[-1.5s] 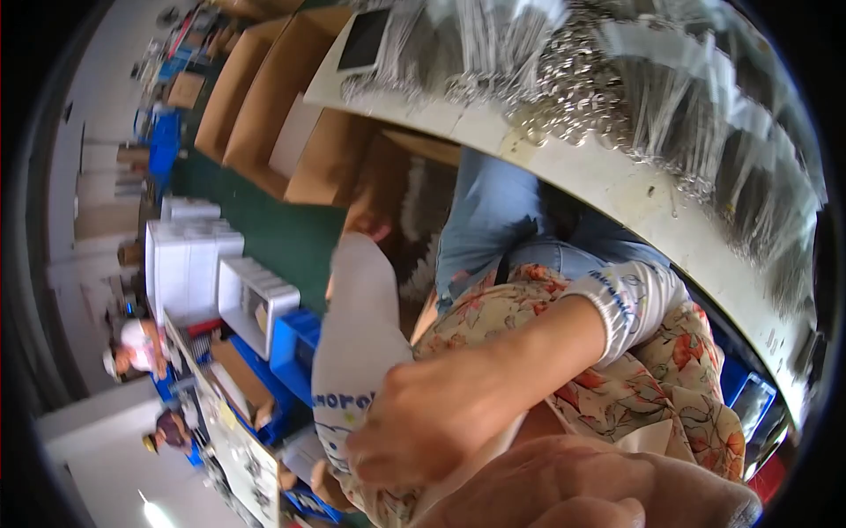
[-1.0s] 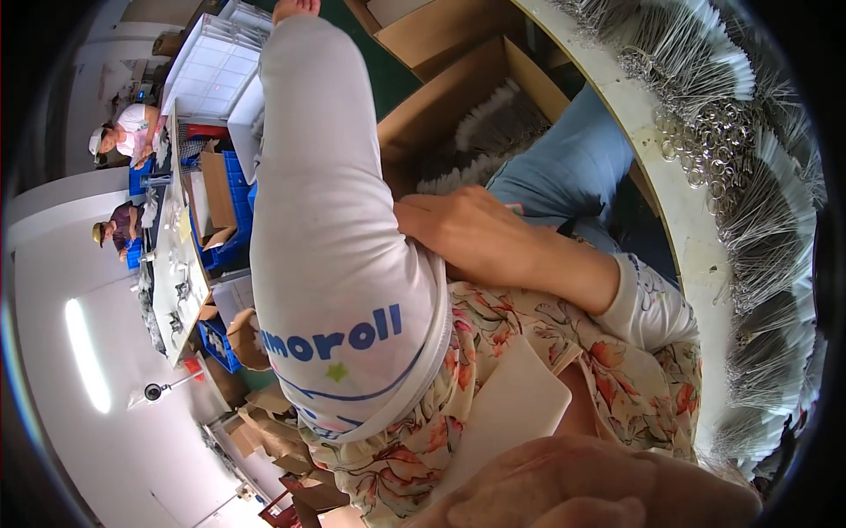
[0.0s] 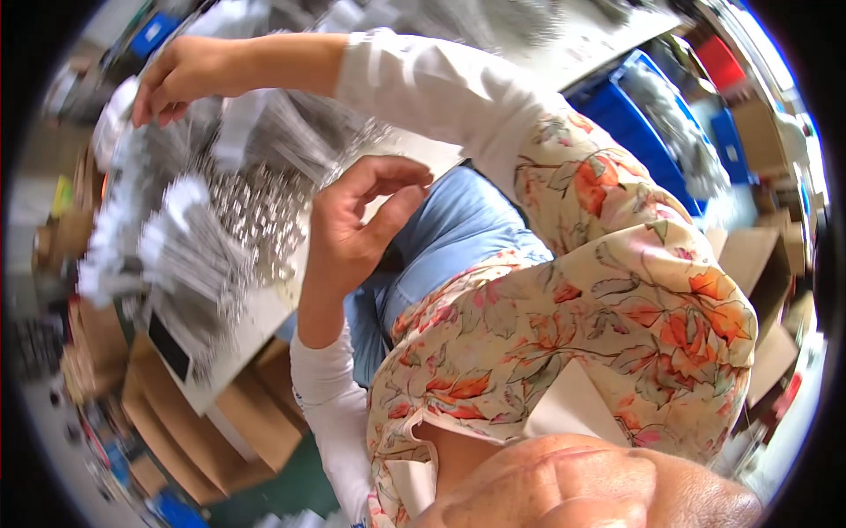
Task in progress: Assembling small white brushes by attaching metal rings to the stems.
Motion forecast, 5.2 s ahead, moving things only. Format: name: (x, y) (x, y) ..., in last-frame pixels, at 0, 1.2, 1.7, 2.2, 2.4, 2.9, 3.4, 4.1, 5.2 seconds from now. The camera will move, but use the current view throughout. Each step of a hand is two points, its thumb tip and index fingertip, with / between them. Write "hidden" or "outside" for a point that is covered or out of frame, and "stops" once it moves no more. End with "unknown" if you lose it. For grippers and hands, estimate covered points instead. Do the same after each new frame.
left hand: (411, 190)/(418, 171) (594, 168)/(596, 144) (471, 141)/(467, 177) (255, 53)/(272, 63) (287, 49)/(313, 62) (485, 125)/(498, 135) (486, 126)/(496, 129) (634, 258)/(640, 235) (632, 248)/(653, 228)
right hand: (150, 111)/(138, 124) outside outside (241, 42)/(231, 52) (303, 97)/(304, 104) (531, 84)/(522, 81) (560, 42)/(553, 36) outside outside

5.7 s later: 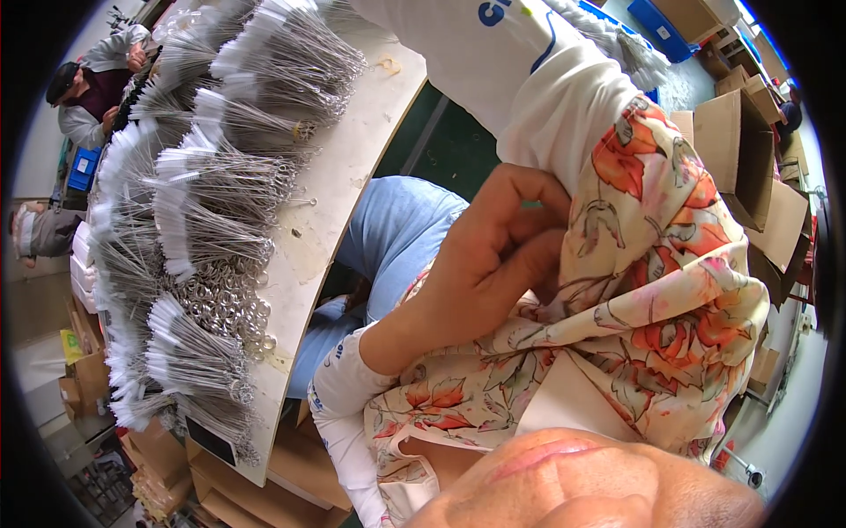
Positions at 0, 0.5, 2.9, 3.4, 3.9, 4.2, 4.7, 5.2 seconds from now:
left hand: (575, 282)/(580, 221) (557, 286)/(575, 240) (638, 279)/(637, 265) (663, 223)/(668, 227) (653, 242)/(659, 229) (578, 308)/(588, 270) (597, 263)/(591, 259) (722, 244)/(732, 200)

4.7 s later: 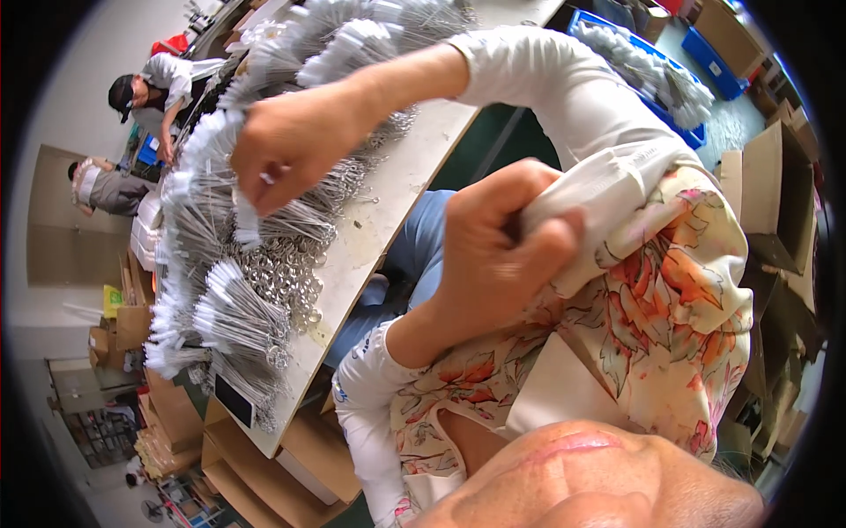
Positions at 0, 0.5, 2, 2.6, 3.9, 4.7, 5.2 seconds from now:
bunch of larger white wire brushes: hidden hidden hidden hidden hidden (196, 222) (292, 228)
left hand: (572, 224)/(569, 222) (700, 216)/(703, 172) (193, 296)/(190, 304) (183, 262)/(189, 267) (188, 245)/(192, 253) (222, 229)/(232, 215) (313, 230)/(293, 221)
right hand: (269, 218)/(272, 204) (322, 221)/(319, 220) (217, 147)/(226, 144) (208, 77)/(210, 83) (328, 2)/(330, 2) (233, 62)/(230, 73) (289, 244)/(269, 235)

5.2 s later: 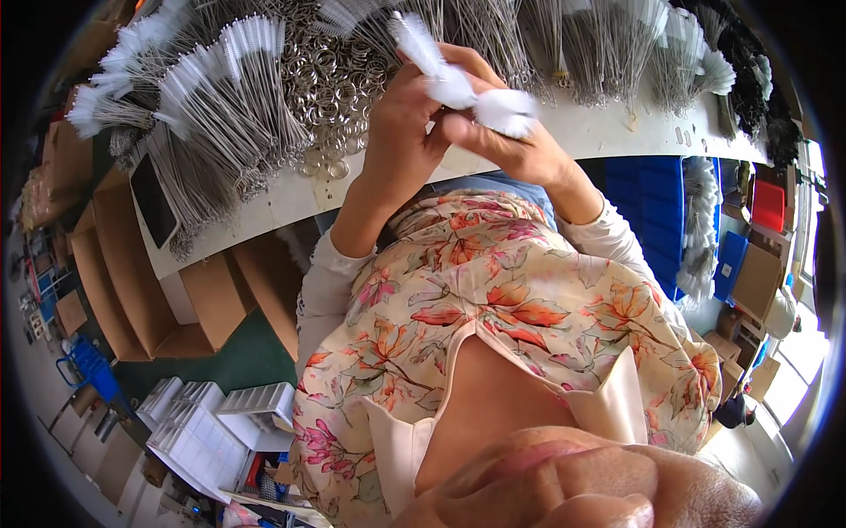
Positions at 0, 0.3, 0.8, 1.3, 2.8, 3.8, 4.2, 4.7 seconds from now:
bunch of larger white wire brushes: (456, 92) (429, 168) (617, 103) (559, 122) (499, 76) (382, 113) (383, 106) (387, 112)
metal ring: hidden hidden hidden hidden (364, 107) (353, 114) (356, 106) (342, 109)
left hand: (457, 106)/(457, 80) (445, 109)/(438, 97) (461, 171)/(465, 153) (392, 133)/(394, 119) (349, 107)/(357, 83) (343, 124)/(333, 89) (343, 123)/(338, 86) (338, 121)/(330, 85)
right hand: (458, 124)/(428, 75) (487, 60)/(453, 64) (538, 132)/(545, 127) (484, 140)/(484, 140) (405, 134)/(385, 124) (365, 109)/(367, 115) (369, 98)/(361, 99) (365, 106)/(360, 109)

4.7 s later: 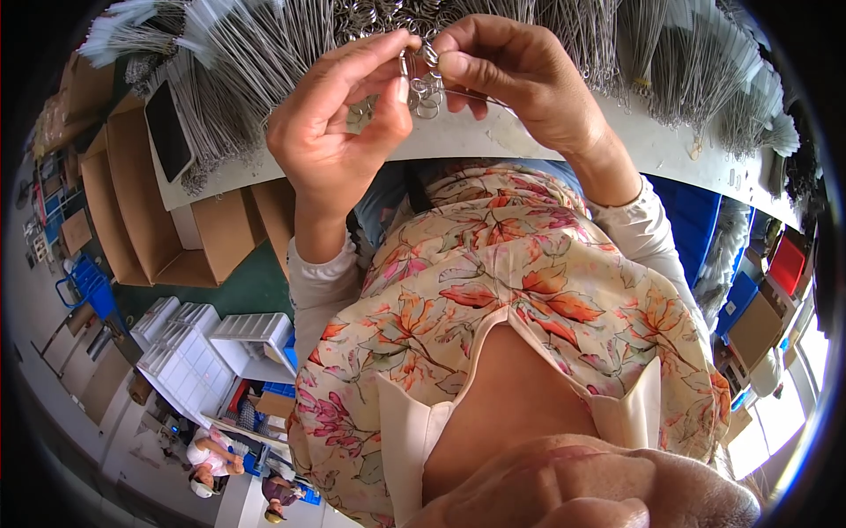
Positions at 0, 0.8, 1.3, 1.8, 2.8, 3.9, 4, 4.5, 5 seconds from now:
bunch of larger white wire brushes: (452, 74) (544, 108) (522, 120) (522, 120) (522, 120) (522, 120) (522, 120) (522, 120) hidden
metal ring: (406, 63) (451, 94) (441, 120) (441, 120) (441, 120) (441, 120) (441, 120) (441, 120) hidden
bunch of thinner white wire brushes: hidden hidden hidden hidden hidden hidden hidden (720, 68) (519, 96)
left hand: (400, 78)/(398, 34) (375, 85)/(375, 53) (215, 87)/(206, 94) (194, 90)/(189, 95) (246, 27)/(237, 39) (197, 13)/(211, 0) (220, 11)/outside outside (538, 54)/(549, 28)
right hand: (437, 68)/(427, 68) (461, 109)/(459, 102) (457, 7)/outside outside (604, 4)/outside (754, 92)/(754, 92) (741, 94)/(741, 94) unknown

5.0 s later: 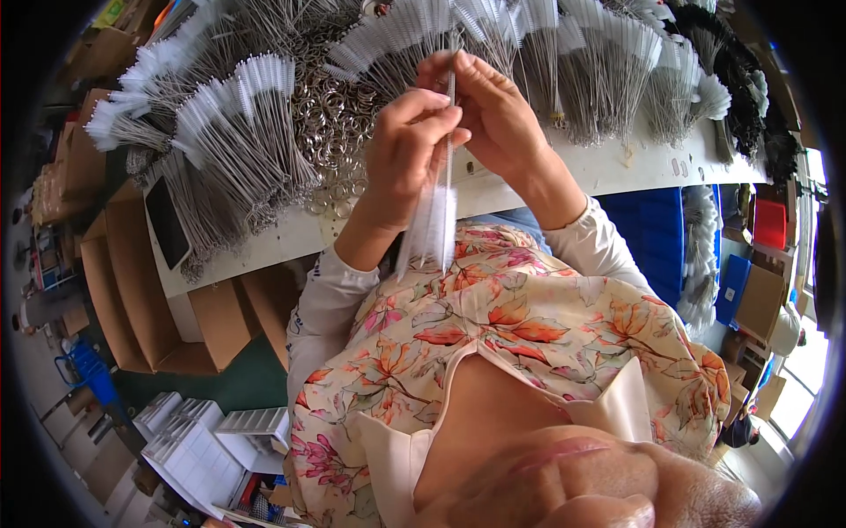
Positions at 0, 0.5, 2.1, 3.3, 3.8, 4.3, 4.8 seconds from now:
bunch of larger white wire brushes: hidden hidden (424, 175) (366, 175) (306, 212) (314, 277) hidden
metal ring: hidden hidden (378, 153) (346, 136) (274, 185) (303, 253) hidden
bunch of thinner white wire brushes: (443, 165) (436, 147) (411, 152) (364, 143) (296, 229) (309, 284) hidden
left hand: (452, 125)/(452, 101) (441, 194)/(422, 105) (369, 164)/(362, 125) (321, 134)/(334, 127) (235, 195)/(254, 182) (288, 262)/(294, 262) (346, 265)/(340, 258)
right hand: (471, 54)/(437, 61) (431, 153)/(419, 153) (413, 154)/(402, 162) (370, 138)/(358, 133) (304, 206)/(295, 199) (356, 210)/(347, 204) (385, 199)/(379, 194)

